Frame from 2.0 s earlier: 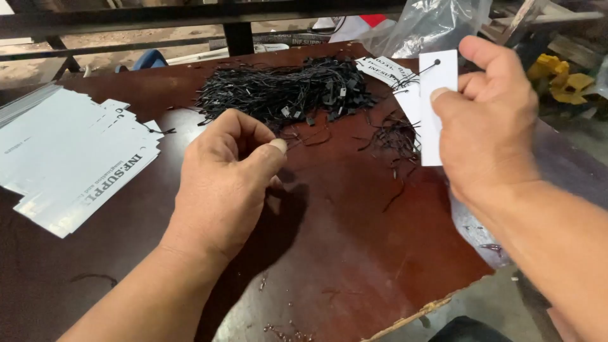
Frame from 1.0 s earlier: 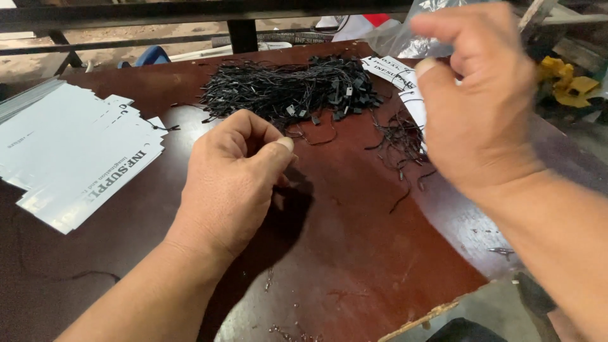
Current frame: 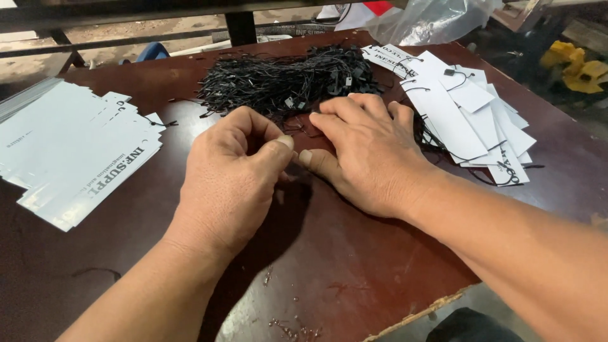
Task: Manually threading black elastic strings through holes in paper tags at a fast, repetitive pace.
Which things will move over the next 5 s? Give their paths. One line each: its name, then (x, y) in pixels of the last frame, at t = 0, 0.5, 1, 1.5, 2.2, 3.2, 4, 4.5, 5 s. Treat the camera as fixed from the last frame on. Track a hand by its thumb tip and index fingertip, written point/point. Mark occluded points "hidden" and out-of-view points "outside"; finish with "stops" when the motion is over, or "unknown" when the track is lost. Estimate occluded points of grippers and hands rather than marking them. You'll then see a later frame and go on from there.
black elastic string: hidden hidden hidden (306, 83) (260, 95) (332, 156) (323, 155) (327, 164) (326, 159)
left hand: (284, 145)/(282, 155) (284, 150)/(280, 159) (298, 135)/(308, 113) (293, 73)/(299, 72) (257, 72)/(258, 77) (300, 145)/(306, 143) (313, 146)/(318, 125) (133, 160)/(93, 161) (112, 133)/(85, 152)
right hand: (298, 150)/(311, 119) (309, 149)/(309, 124) (334, 136)/(340, 139) (379, 111)/(379, 113) (372, 114)/(368, 118) (347, 128)/(325, 110) (328, 151)/(334, 157) (337, 143)/(343, 153) (338, 140)/(342, 151)

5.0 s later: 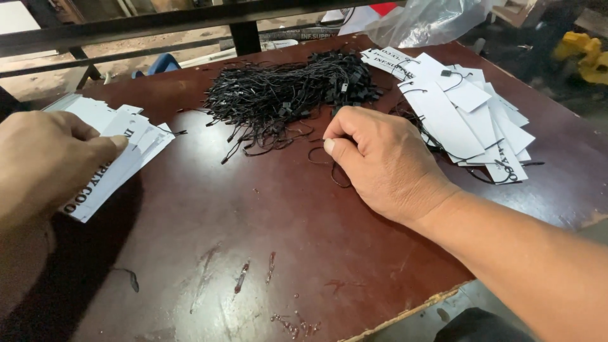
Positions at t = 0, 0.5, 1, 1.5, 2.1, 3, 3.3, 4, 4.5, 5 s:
white printed paper tag: (112, 143) (104, 139) (185, 101) (318, 155) (312, 162) (312, 161) (309, 180) (340, 188) (364, 168) (346, 177)
black elastic string: (323, 160) (325, 159) (326, 158) (344, 169) (342, 166) (339, 166) (336, 157) (328, 146) (320, 144) (319, 143)
left hand: (125, 141)/(101, 159) (97, 131)/(96, 132) (173, 111)/(178, 84) (307, 158)/(325, 135) (306, 170)/(334, 127) (320, 179)/(349, 134) (325, 135)/(338, 135) (324, 146)/(323, 150) (314, 135)/(313, 153) (303, 133)/(304, 150)
right hand: (333, 141)/(338, 151) (335, 140)/(339, 152) (334, 136)/(339, 146) (348, 124)/(348, 136) (336, 130)/(343, 140) (330, 127)/(341, 139) (334, 131)/(341, 141) (331, 137)/(334, 144) (335, 141)/(328, 153) (332, 150)/(322, 144)

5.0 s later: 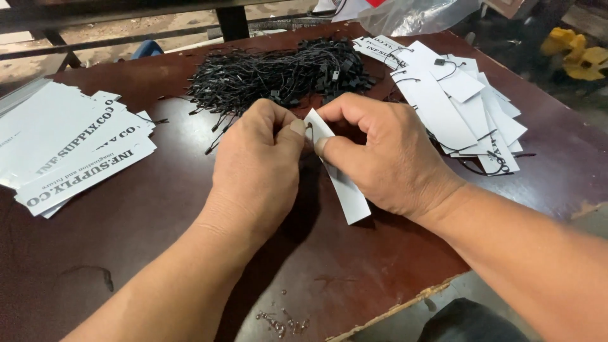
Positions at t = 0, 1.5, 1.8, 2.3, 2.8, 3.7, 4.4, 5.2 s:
white printed paper tag: (338, 169) (369, 117) (360, 94) (326, 126) (356, 109) (466, 57) (423, 75) (423, 75)
black elastic string: (310, 133) (300, 82) (368, 61) (302, 86) (338, 72) hidden hidden hidden
left hand: (293, 122)/(294, 141) (223, 79)/(222, 86) (189, 113)/(200, 108) (286, 119)/(267, 56) (279, 116)/(283, 130) (288, 119)/(296, 129) (255, 107)/(267, 111) (324, 161)/(307, 128)
right hand: (323, 141)/(313, 134) (373, 98)/(377, 86) (360, 110)/(370, 75) (338, 123)/(324, 111) (366, 111)/(355, 89) (451, 79)/(455, 54) (366, 131)/(368, 117) (331, 125)/(332, 117)

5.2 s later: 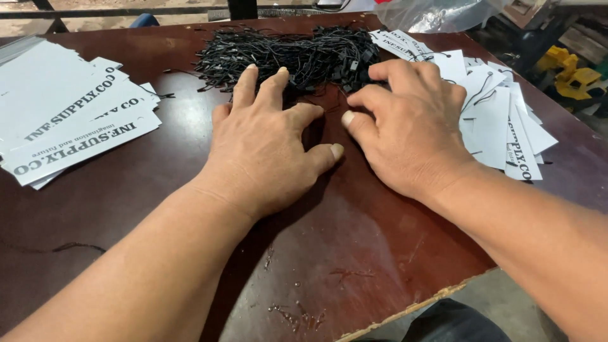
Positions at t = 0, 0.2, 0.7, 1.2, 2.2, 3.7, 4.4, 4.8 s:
black elastic string: hidden hidden hidden hidden (338, 109) (379, 94) (392, 83) (361, 77)
left hand: (341, 149)/(323, 114) (341, 149)/(318, 115) (338, 147)/(313, 120) (338, 150)/(313, 111) (198, 41)/(53, 4) (333, 98)/(342, 98) (308, 87)/(318, 89) (264, 75)/(273, 72)
right hand: (351, 113)/(350, 106) (379, 104)/(371, 94) (340, 123)/(342, 99) (356, 116)/(354, 97) (358, 63)/(357, 35) (431, 96)/(415, 97) (466, 89)/(458, 78) (451, 88)/(439, 82)

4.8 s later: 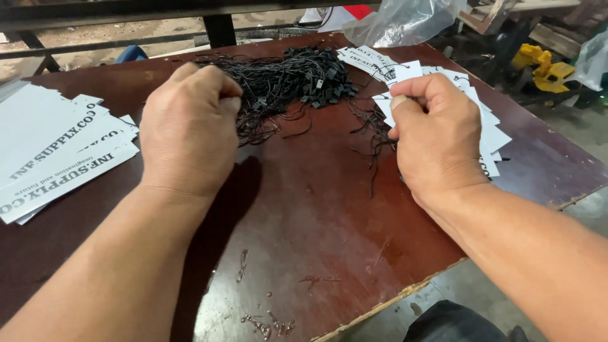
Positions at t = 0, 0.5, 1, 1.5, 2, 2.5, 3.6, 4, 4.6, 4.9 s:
white printed paper tag: hidden hidden hidden hidden (62, 137) (58, 74) (292, 131) (293, 159) (341, 177) (338, 180)
black elastic string: (318, 97) (315, 149) (320, 150) (314, 143) (314, 144) (313, 143) (312, 135) (317, 128) (306, 135) (301, 128)
left hand: (229, 102)/(237, 98) (289, 112)/(294, 116) (321, 138)/(331, 101) (125, 156)/(94, 151) (76, 146)/(54, 152) (45, 84)/(45, 98) (285, 136)/(309, 118) (300, 148)/(323, 129) (300, 135)/(295, 143) (294, 128)/(286, 138)
right hand: (401, 100)/(390, 95) (344, 129)/(333, 115) (325, 146)/(331, 149) (337, 135)/(343, 146) (339, 137)/(343, 150) (337, 137)/(342, 148) (316, 117)/(320, 131) (322, 122)/(324, 134) (316, 135)/(306, 148) (303, 130)/(321, 160)

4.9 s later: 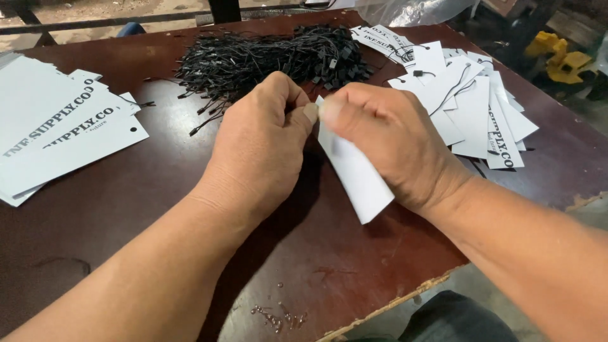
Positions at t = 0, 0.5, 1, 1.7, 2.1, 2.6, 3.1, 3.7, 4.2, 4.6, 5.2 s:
white printed paper tag: (354, 166) (369, 118) (388, 106) (445, 99) (474, 95) stops
white printed paper tag: (76, 155) (76, 155) (76, 155) (76, 155) (76, 155) (76, 155) (118, 125) (102, 137) (59, 62) outside (271, 122)
black elastic string: (316, 109) (336, 68) (386, 59) (437, 74) (460, 81) stops
black elastic string: hidden hidden hidden hidden (312, 118) (312, 118) (312, 118) (317, 112) (327, 108) (326, 111) (326, 98)
left hand: (309, 109)/(301, 120) (187, 50)/(199, 38) (266, 87)/(269, 92) (269, 97)/(273, 102) (253, 97)/(259, 101) (162, 92)/(152, 69) (129, 136)/(100, 136) (133, 139)/(105, 139) (70, 89)/(43, 78) (148, 16)/(169, 6) (272, 119)/(287, 79)
right hand: (322, 109)/(340, 144) (376, 84)/(376, 96) (406, 77)/(403, 68) (442, 59)/(437, 26) (324, 129)/(317, 101) (353, 112)/(338, 94) (334, 98)/(327, 88) (342, 103)/(337, 89) (359, 80)/(359, 89) (369, 95)/(360, 92) (360, 72)/(351, 82)

